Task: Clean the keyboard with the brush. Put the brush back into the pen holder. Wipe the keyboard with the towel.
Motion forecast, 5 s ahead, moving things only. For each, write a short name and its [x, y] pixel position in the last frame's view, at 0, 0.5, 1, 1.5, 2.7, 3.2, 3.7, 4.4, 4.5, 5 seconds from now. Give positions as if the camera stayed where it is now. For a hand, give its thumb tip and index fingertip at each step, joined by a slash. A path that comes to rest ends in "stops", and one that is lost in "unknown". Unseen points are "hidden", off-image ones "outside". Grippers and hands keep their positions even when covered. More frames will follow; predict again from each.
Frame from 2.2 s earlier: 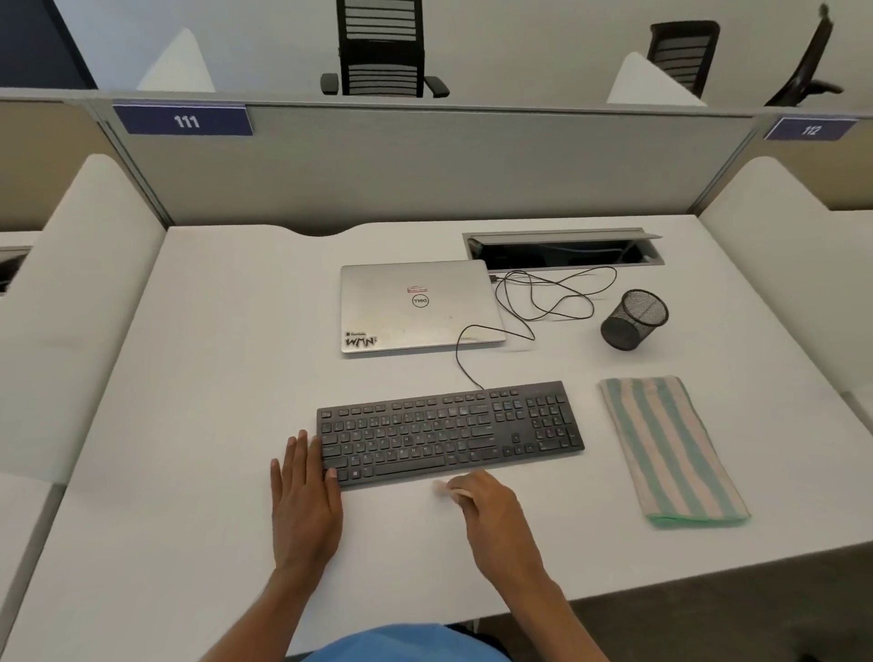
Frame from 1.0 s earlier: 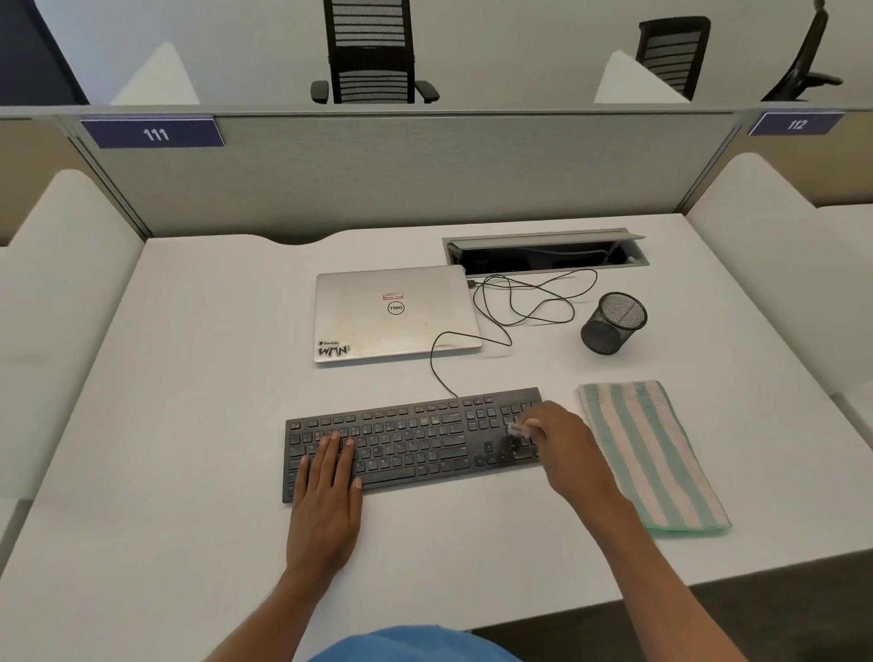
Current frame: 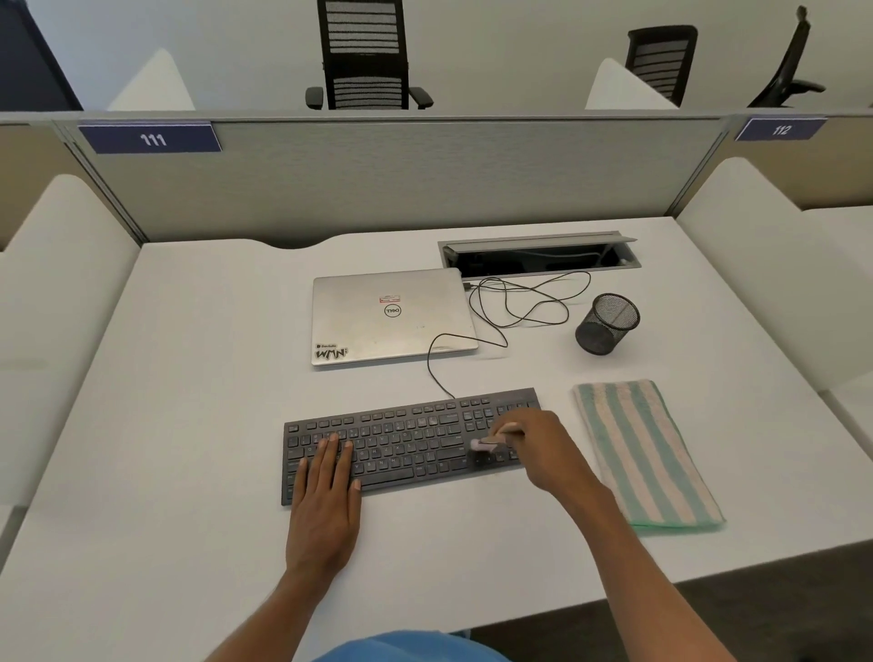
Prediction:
small wooden-handled brush: [496, 438] [523, 439] [521, 433] [571, 401] stops
green and white striped towel: [645, 455] [645, 455] [645, 455] [645, 455] [645, 455] [660, 488] [657, 523] [534, 453] [533, 455] [474, 457]
left hand: [350, 481]/[343, 444] [350, 482]/[343, 445] [353, 482]/[345, 446] [358, 472]/[349, 438] [419, 440]/[413, 408] [419, 444]/[413, 410] [406, 440]/[403, 409] [336, 441]/[336, 414] [332, 444]/[331, 414] [332, 447]/[329, 415]
right hand: [510, 435]/[493, 439] [536, 438]/[532, 447] [530, 433]/[525, 427] [576, 413]/[572, 398] [600, 420]/[603, 395] [614, 462]/[650, 430] [639, 479]/[651, 458] [495, 424]/[506, 394] [491, 425]/[500, 393] [423, 428]/[435, 392]

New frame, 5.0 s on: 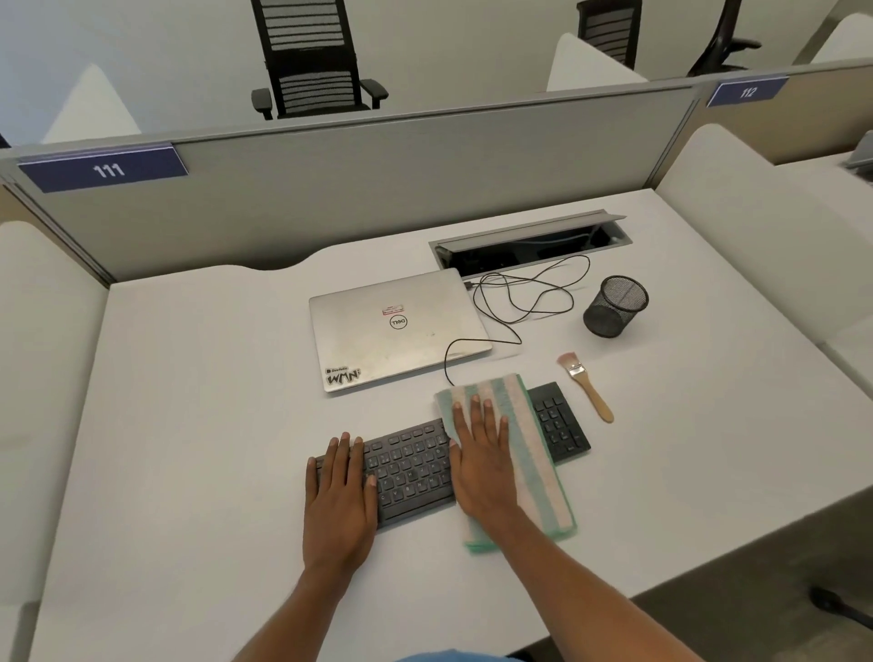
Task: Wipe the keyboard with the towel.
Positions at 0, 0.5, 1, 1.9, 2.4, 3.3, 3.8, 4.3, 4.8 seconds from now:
green and white striped towel: [506, 461] [444, 481] [495, 456] [535, 465] [453, 477] [391, 527] [452, 473] [565, 438] [451, 475]
left hand: [365, 479]/[354, 444] [362, 481]/[354, 448] [361, 480]/[353, 443] [364, 477]/[355, 443] [346, 475]/[338, 442] [313, 513]/[309, 470] stops
right hand: [456, 443]/[460, 403] [393, 483]/[390, 436] [460, 459]/[446, 420] [489, 452]/[500, 412] [396, 472]/[401, 429] [331, 545]/[329, 492] [409, 471]/[403, 427] [526, 424]/[532, 390] [391, 477]/[393, 432]

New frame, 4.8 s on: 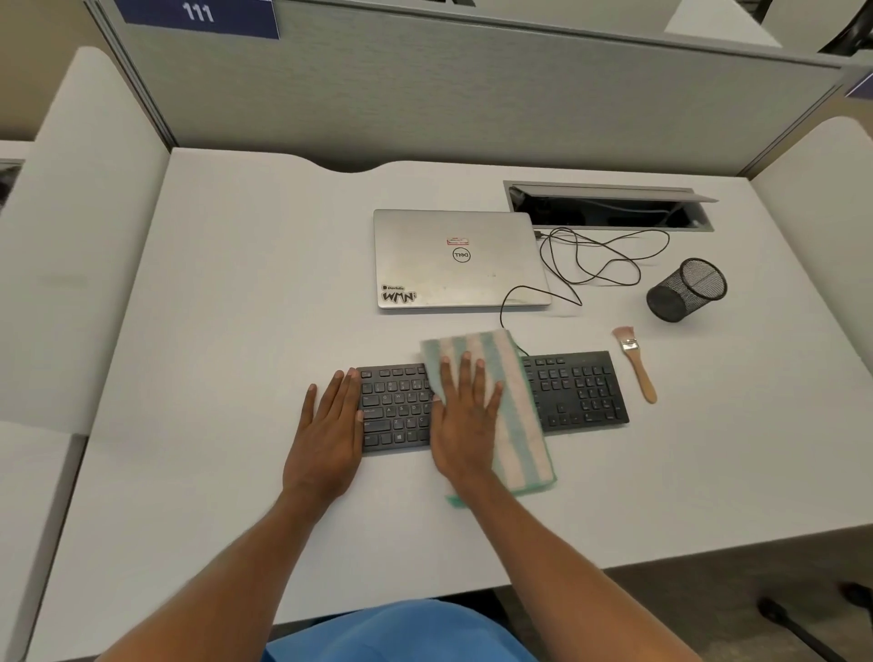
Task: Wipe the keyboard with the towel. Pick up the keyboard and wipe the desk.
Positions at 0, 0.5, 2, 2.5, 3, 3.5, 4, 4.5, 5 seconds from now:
black wired keyboard: [490, 400] [490, 400] [494, 397] [490, 388] [505, 311] [494, 292] [478, 276] [476, 276] [490, 299]
green and white striped towel: [488, 415] [445, 432] [695, 425] [689, 463] [737, 517] [651, 492] [632, 390] [612, 400] [592, 425]
left hand: [352, 412]/[350, 377] [350, 413]/[353, 378] [515, 445]/[499, 344] [518, 432]/[503, 337] [531, 355]/[502, 259] [526, 336]/[497, 244] [510, 320]/[481, 232] [507, 318]/[480, 236] [516, 346]/[491, 259]
right hand: [435, 402]/[444, 360] [412, 452]/[398, 407] [721, 400]/[698, 391] [717, 436]/[691, 426] [750, 476]/[723, 465] [613, 465]/[614, 435] [619, 353]/[607, 343] [615, 367]/[604, 351] [561, 417]/[544, 386]

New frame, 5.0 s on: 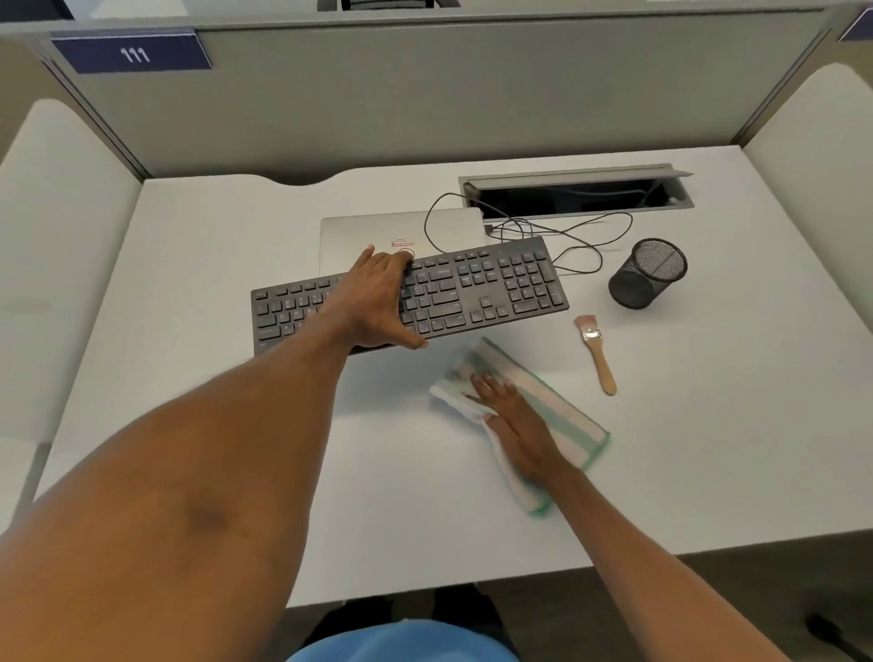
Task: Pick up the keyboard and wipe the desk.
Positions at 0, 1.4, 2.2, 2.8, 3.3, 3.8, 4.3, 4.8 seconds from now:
black wired keyboard: [412, 299] [398, 311] [372, 277] [340, 292] [352, 307] [339, 310] [333, 327] [353, 297]
green and white striped towel: [521, 423] [700, 604] [501, 404] [310, 434] [384, 441] [501, 507] [300, 528] [514, 496]
left hand: [431, 345]/[407, 259] [413, 356]/[394, 271] [383, 323]/[368, 241] [350, 339]/[338, 253] [363, 355]/[351, 266] [353, 358]/[340, 272] [346, 377]/[337, 288] [370, 342]/[358, 255]
right hand: [489, 416]/[471, 384] [685, 532]/[686, 561] [452, 393]/[467, 357] [247, 442]/[245, 401] [342, 437]/[337, 394] [458, 467]/[490, 435] [243, 547]/[236, 496] [471, 474]/[479, 429]

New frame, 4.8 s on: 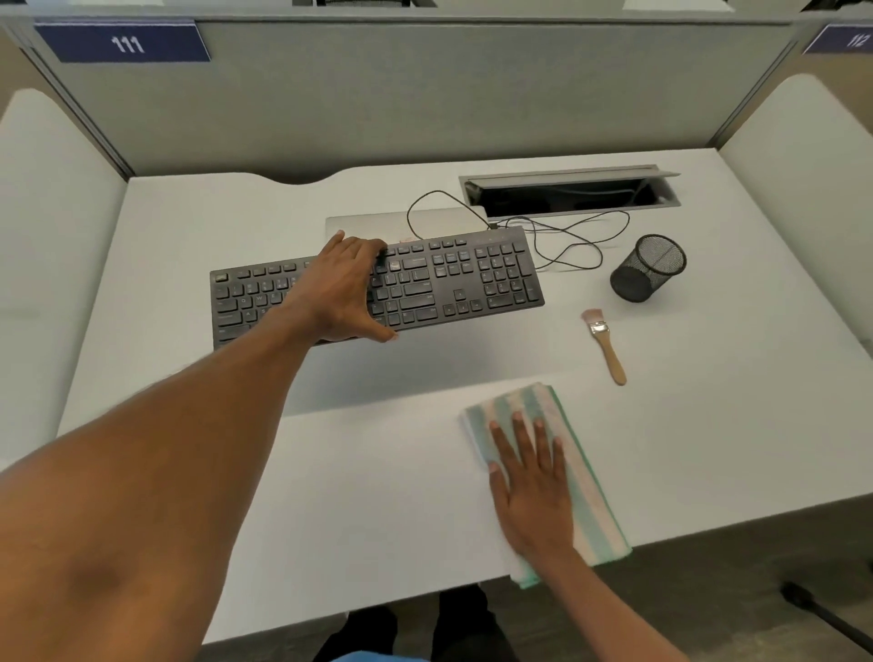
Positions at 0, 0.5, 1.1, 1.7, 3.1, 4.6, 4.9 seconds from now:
black wired keyboard: [379, 291] [387, 265] [389, 299] [410, 352] [417, 389] stops
green and white striped towel: [546, 480] [493, 379] [373, 484] [562, 461] [638, 488] [546, 507] [566, 507]
left hand: [399, 336]/[382, 248] [408, 306]/[388, 219] [410, 339]/[388, 253] [434, 393]/[414, 307] [443, 429]/[426, 349] [443, 391]/[417, 347] [427, 393]/[410, 354]
right hand: [500, 463]/[506, 418] [452, 371]/[459, 332] [324, 510]/[300, 473] [517, 454]/[510, 413] [592, 476]/[593, 432] [493, 496]/[488, 447] [515, 494]/[511, 447]

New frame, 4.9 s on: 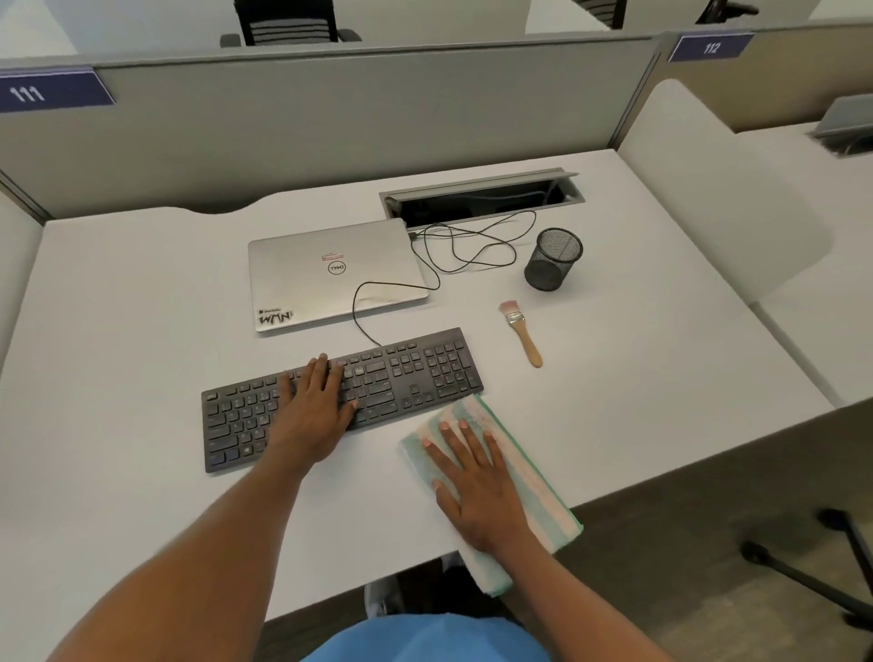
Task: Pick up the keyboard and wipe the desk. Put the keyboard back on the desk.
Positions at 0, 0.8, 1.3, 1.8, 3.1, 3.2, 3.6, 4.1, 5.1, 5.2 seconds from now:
small wooden-handled brush: [522, 333] [522, 333] [522, 333] [522, 333] [522, 333] [522, 333] [512, 317] [515, 326] [586, 216] [593, 213]
green and white striped towel: [491, 489] [721, 376] [739, 328] [725, 302] [686, 313] stops
left hand: [354, 397]/[336, 363] [472, 366]/[455, 341] [490, 384]/[475, 361] [489, 384]/[480, 357] [494, 382]/[482, 355] [494, 382]/[482, 356] [495, 380]/[483, 355] [495, 380]/[483, 353] [498, 385]/[489, 361] [500, 385]/[492, 360]
right hand: [441, 482]/[434, 438] [585, 408]/[585, 371] [596, 374]/[594, 342] [588, 357]/[584, 325] [531, 321]/[534, 308] [519, 323]/[526, 310] [509, 317]/[521, 299] [521, 338]/[528, 322] [590, 221]/[595, 216] [589, 213]/[597, 205]

